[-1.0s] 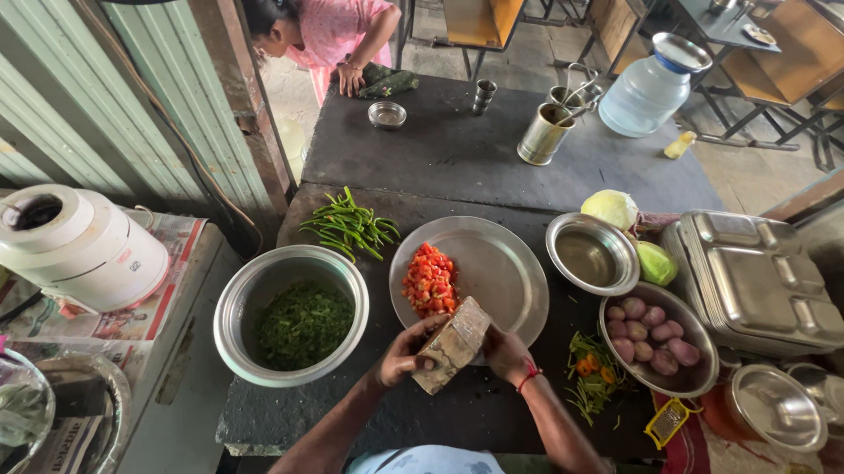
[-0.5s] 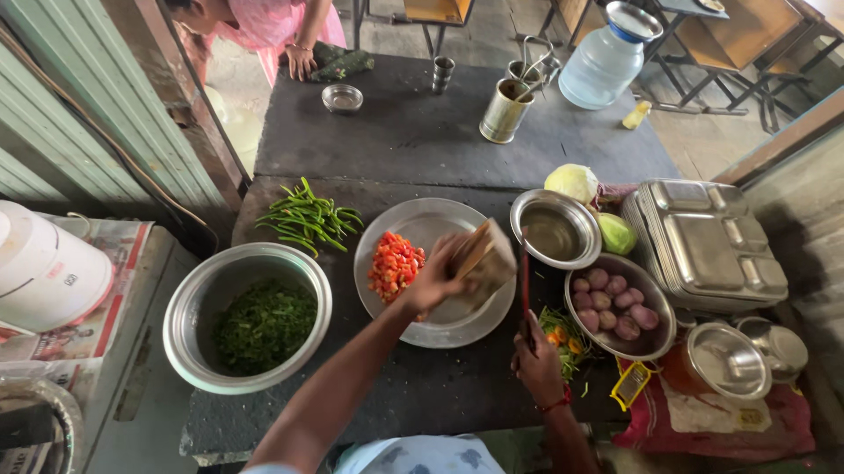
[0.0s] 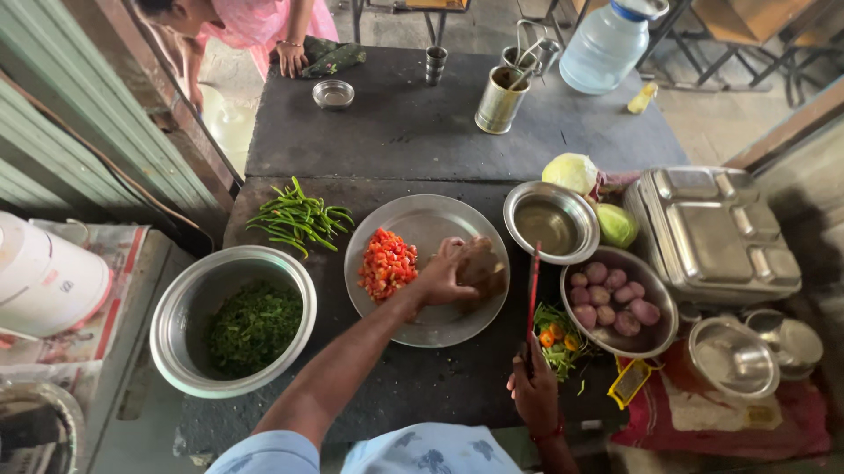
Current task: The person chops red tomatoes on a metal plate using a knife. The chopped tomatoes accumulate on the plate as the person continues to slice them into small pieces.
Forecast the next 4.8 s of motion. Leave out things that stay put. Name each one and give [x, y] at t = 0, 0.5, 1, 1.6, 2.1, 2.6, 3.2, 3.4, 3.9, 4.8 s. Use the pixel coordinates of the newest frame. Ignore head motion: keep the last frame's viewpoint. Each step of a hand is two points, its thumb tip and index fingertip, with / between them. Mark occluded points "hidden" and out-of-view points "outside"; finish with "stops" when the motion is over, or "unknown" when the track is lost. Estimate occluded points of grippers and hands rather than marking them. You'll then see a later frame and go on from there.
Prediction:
wooden cutting block: [480, 274] [477, 268] [463, 287] [457, 298] stops
long red knife: [533, 302] [535, 304] [513, 307] [497, 297] [576, 319] [597, 274] [558, 239] [576, 255] [618, 326] [521, 468]
left hand: [473, 295]/[471, 236] [465, 291]/[477, 231] [448, 316]/[473, 256] [429, 267]/[429, 249] [531, 257]/[537, 244] [555, 217]/[542, 223] [555, 226]/[554, 232] [562, 218]/[561, 224] [540, 220]/[533, 221] [545, 409]/[573, 393]
right hand: [517, 359]/[529, 332] [512, 359]/[525, 331] [499, 360]/[514, 331] [499, 346]/[502, 324] [558, 381]/[573, 352] [589, 320]/[590, 302] [547, 261]/[540, 249] [564, 297]/[556, 281] [615, 373]/[630, 346] outside

